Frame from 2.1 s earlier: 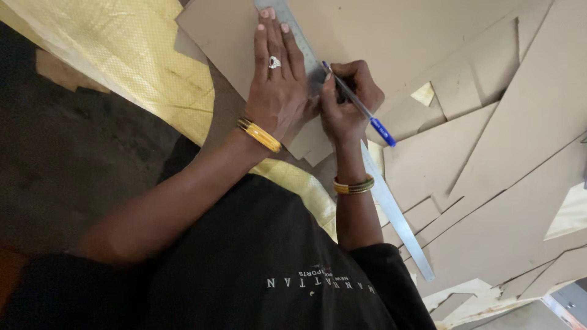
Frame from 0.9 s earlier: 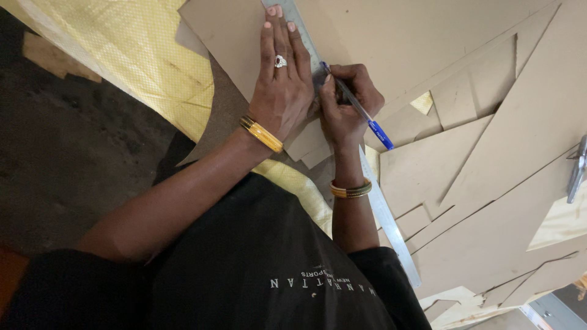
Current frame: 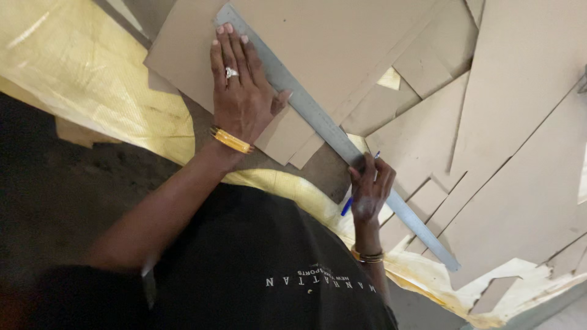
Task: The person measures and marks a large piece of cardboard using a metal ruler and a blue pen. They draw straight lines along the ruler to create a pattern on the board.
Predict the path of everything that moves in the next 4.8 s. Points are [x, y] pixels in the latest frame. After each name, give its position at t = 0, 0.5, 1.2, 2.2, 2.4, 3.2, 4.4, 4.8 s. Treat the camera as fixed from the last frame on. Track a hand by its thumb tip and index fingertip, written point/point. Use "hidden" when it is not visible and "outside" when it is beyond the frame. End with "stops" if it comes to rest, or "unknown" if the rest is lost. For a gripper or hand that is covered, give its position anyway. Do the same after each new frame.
long metal ruler: [336, 138] [371, 105] [353, 132] [349, 136] [349, 136] [343, 109] [367, 127] [388, 111]
blue ballpoint pen: [359, 186] [391, 149] [365, 166] [365, 177] [365, 177] [340, 44] [393, 157] [399, 146]
left hand: [294, 86]/[243, 39] [308, 37]/outside [245, 45]/outside [243, 54]/[210, 5] [242, 54]/[212, 7] [308, 71]/[247, 13] [302, 61]/[244, 2] [314, 16]/outside
right hand: [349, 170]/[368, 158] [374, 128]/[394, 118] [345, 144]/[368, 137] [344, 156]/[365, 152] [344, 156]/[366, 151] [314, 17]/[313, 9] [381, 139]/[390, 130] [381, 136]/[401, 127]

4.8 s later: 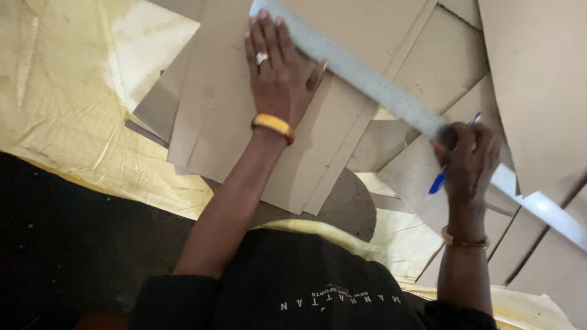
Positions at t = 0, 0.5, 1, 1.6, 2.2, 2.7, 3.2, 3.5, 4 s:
long metal ruler: [427, 122] [429, 110] [420, 118] [408, 129] [409, 129] [402, 99] [385, 111] [380, 117] [379, 117]
blue ballpoint pen: [455, 154] [452, 144] [442, 153] [436, 168] [440, 169] [433, 99] [398, 142] [394, 150] [393, 149]
left hand: [322, 56]/[274, 17] [301, 55]/[265, 17] [281, 68]/[249, 25] [264, 82]/[234, 36] [265, 84]/[236, 39] [307, 72]/[280, 33] [278, 81]/[251, 39] [270, 85]/[244, 44] [268, 87]/[243, 45]
right hand: [432, 146]/[452, 133] [431, 136]/[453, 121] [417, 139]/[440, 125] [407, 154]/[431, 137] [409, 156]/[433, 142] [417, 79]/[429, 68] [371, 125]/[397, 109] [366, 133]/[393, 117] [366, 132]/[389, 116]

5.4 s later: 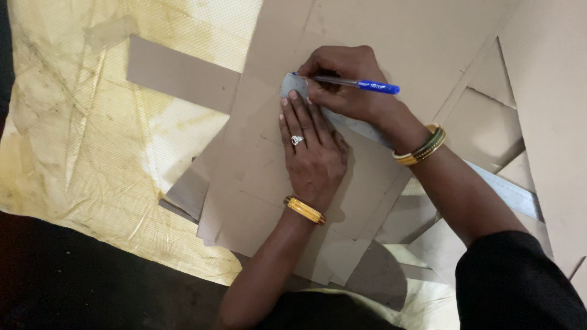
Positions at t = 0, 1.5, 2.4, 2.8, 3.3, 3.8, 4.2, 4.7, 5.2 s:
long metal ruler: [475, 174] [476, 170] [475, 171] [479, 169] [512, 157] [517, 139] [462, 188] [424, 203] [424, 212]
blue ballpoint pen: [347, 82] [435, 117] [424, 118] [450, 99] [472, 149] [463, 124] [417, 179] [382, 189] [379, 203]
large marked cardboard sheet: [390, 64] [390, 64] [390, 64] [390, 64] [371, 78] [372, 56] [291, 86] [266, 138] [266, 138]
left hand: [333, 129]/[305, 99] [335, 122]/[310, 87] [337, 122]/[313, 91] [340, 119]/[315, 84] [272, 194]/[227, 167] [268, 157]/[245, 144] [181, 221]/[161, 216] [251, 127]/[251, 95] [239, 146]/[237, 115]
right hand: [307, 87]/[307, 75] [391, 100]/[394, 93] [373, 101]/[378, 100] [400, 77]/[402, 78] [447, 134]/[469, 112] [448, 105]/[466, 89] [397, 161]/[416, 146] [363, 170]/[378, 154] [357, 184]/[371, 166]

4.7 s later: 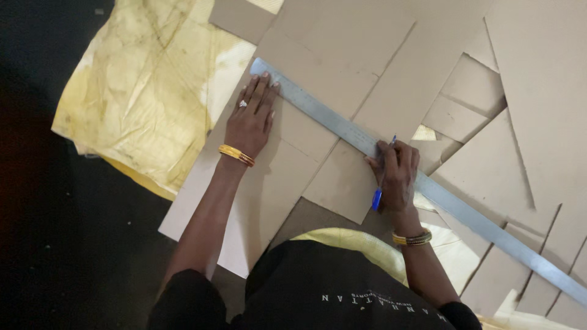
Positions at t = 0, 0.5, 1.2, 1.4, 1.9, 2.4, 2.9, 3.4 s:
long metal ruler: [422, 183] [423, 189] [358, 181] [357, 181] [362, 181] [371, 178] [359, 155] [359, 151]
blue ballpoint pen: [384, 174] [382, 185] [371, 211] [372, 213] [378, 214] [390, 202] [310, 87] [312, 80]
left hand: [270, 111]/[276, 81] [258, 127]/[261, 97] [234, 139]/[239, 112] [233, 139]/[237, 111] [239, 140]/[245, 113] [245, 142]/[255, 111] [275, 135]/[286, 106] [279, 132]/[288, 101]
right hand: [367, 158]/[381, 141] [362, 169]/[375, 150] [350, 192]/[369, 179] [348, 193]/[368, 182] [354, 191]/[371, 181] [359, 185]/[380, 167] [273, 80]/[276, 73] [279, 84]/[283, 76]

